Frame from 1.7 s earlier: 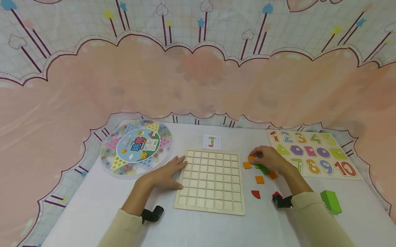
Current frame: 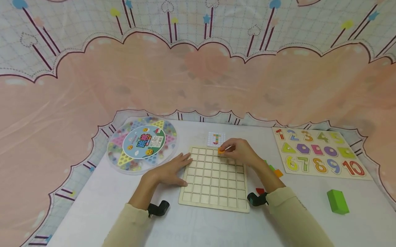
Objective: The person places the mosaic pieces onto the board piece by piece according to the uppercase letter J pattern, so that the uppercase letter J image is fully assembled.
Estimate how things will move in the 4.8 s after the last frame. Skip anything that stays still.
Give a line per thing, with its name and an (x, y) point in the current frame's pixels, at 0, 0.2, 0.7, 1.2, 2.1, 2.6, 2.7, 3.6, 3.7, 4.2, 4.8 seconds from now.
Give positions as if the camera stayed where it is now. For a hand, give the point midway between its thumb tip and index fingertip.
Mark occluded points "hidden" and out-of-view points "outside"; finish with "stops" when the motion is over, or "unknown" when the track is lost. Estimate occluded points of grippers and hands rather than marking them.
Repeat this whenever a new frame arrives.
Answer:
orange square tile: (221, 152) (216, 152) (209, 158) stops
right hand: (217, 153) (211, 154) (205, 159) (204, 160) (206, 157) (228, 149) (237, 147) (255, 161) stops

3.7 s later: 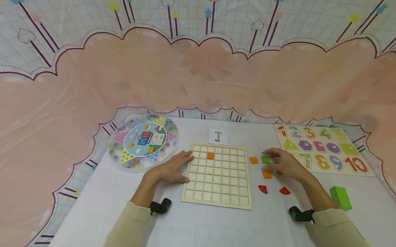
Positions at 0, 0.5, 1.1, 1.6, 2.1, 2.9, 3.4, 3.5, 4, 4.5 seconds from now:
green square tile: (265, 160) (266, 160) (265, 160) (264, 160) (256, 146) (228, 150) (219, 154) stops
right hand: (257, 160) (258, 161) (257, 161) (257, 160) (251, 147) (224, 151) (213, 155) stops

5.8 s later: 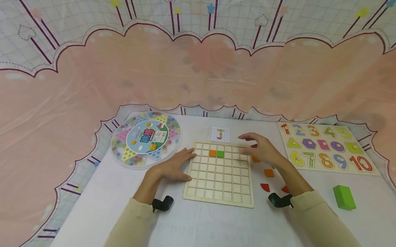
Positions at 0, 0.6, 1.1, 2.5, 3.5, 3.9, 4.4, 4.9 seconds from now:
orange square tile: (256, 159) (256, 159) (256, 159) (249, 147) (229, 155) stops
right hand: (235, 144) (250, 154) (250, 158) (243, 148) (224, 156) stops

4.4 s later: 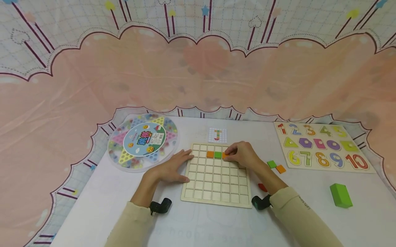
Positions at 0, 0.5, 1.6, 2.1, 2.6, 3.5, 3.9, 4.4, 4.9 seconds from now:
orange square tile: (280, 169) (280, 169) (280, 169) (280, 169) (281, 169) (281, 165) (271, 159) (243, 159) (224, 161)
right hand: (220, 157) (220, 158) (256, 154) (271, 168) (274, 171) (273, 166) (264, 160) (239, 161) (218, 162)

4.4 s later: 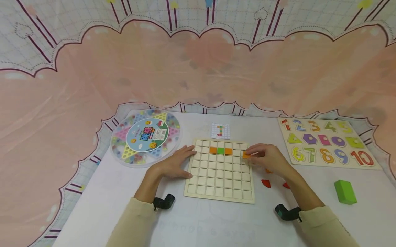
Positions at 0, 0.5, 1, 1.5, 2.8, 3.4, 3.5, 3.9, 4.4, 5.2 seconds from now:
orange square tile: (246, 156) (227, 157) (221, 158) stops
right hand: (242, 157) (221, 158) (215, 160) (215, 159) (231, 154) (262, 161) (263, 162) (266, 163) (266, 162) (265, 158)

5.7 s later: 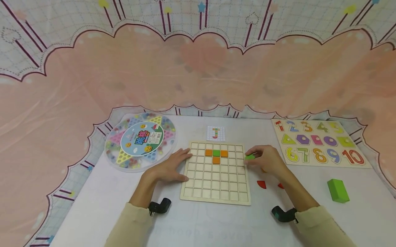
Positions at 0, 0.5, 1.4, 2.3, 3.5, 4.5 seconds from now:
green square tile: (250, 158) (228, 161) (215, 168) stops
right hand: (241, 159) (222, 163) (212, 170) (212, 171) (246, 161) (258, 170)

